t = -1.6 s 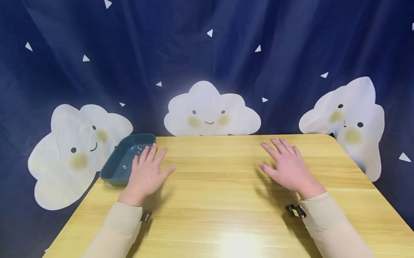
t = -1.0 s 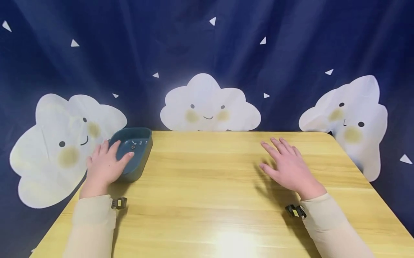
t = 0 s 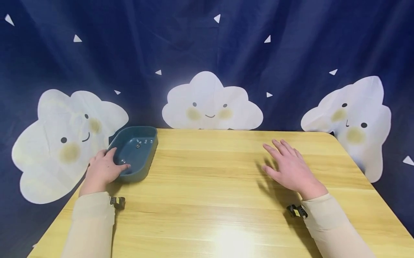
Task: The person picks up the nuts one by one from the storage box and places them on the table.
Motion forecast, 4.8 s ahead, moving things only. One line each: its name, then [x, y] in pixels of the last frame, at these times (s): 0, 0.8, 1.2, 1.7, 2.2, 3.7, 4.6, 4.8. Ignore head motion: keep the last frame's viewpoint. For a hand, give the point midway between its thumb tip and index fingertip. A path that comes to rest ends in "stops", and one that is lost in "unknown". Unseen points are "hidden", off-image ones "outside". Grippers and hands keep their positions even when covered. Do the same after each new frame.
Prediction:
dark teal plastic storage box: [133, 153] [155, 158] [166, 160] [180, 165] [202, 176] [241, 188] stops
left hand: [120, 156] [135, 161] [145, 161] [158, 165] [181, 175] [213, 212] [216, 217] [215, 217]

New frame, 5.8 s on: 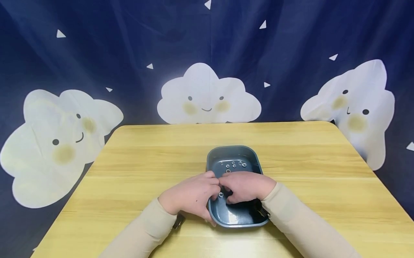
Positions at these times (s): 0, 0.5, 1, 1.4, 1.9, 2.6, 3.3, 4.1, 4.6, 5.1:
silver hex nut: [221, 195] [225, 202] [230, 206] [231, 206] [232, 202] [247, 184] [265, 163] [263, 166] [263, 166] hidden
right hand: [225, 198] [228, 204] [232, 206] [232, 207] [234, 202] [237, 189] [261, 164] [265, 166] [264, 164] [255, 158]

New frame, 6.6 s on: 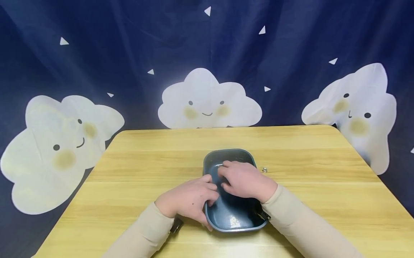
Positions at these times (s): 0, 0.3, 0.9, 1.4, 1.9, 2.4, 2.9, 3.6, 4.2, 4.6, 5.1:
dark metal hex nut: hidden hidden hidden hidden [231, 191] [232, 192] hidden hidden [270, 164] [272, 161] [268, 167]
right hand: [222, 183] [224, 186] [226, 188] [228, 189] [232, 190] [235, 192] [235, 191] [254, 178] [271, 166] [275, 162] [271, 167]

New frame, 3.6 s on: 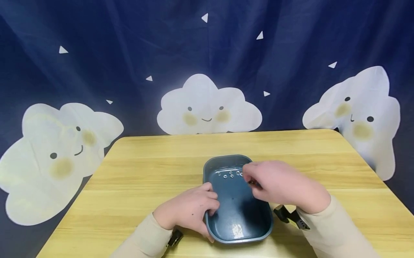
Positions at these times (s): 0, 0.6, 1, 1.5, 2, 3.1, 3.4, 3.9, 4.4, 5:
right hand: [254, 185] [272, 172] [276, 167] [272, 173] [270, 173] [262, 167] [254, 168] [233, 176] [222, 183] [223, 179]

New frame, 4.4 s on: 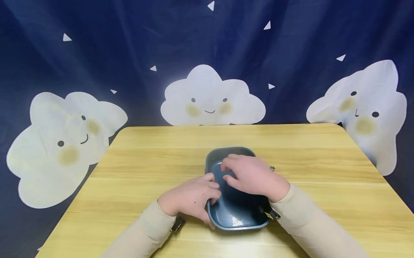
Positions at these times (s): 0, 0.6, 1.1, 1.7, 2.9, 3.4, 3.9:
tiny silver nut: [222, 165] [222, 165] hidden hidden [227, 180] [231, 186] [233, 185]
right hand: [224, 175] [226, 172] [223, 177] [218, 181] [227, 184] [232, 186] [234, 185]

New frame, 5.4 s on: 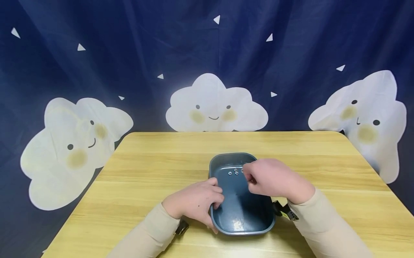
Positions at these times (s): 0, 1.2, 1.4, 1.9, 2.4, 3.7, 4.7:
right hand: [253, 183] [281, 171] [283, 174] [282, 173] [272, 168] [231, 172] [231, 183]

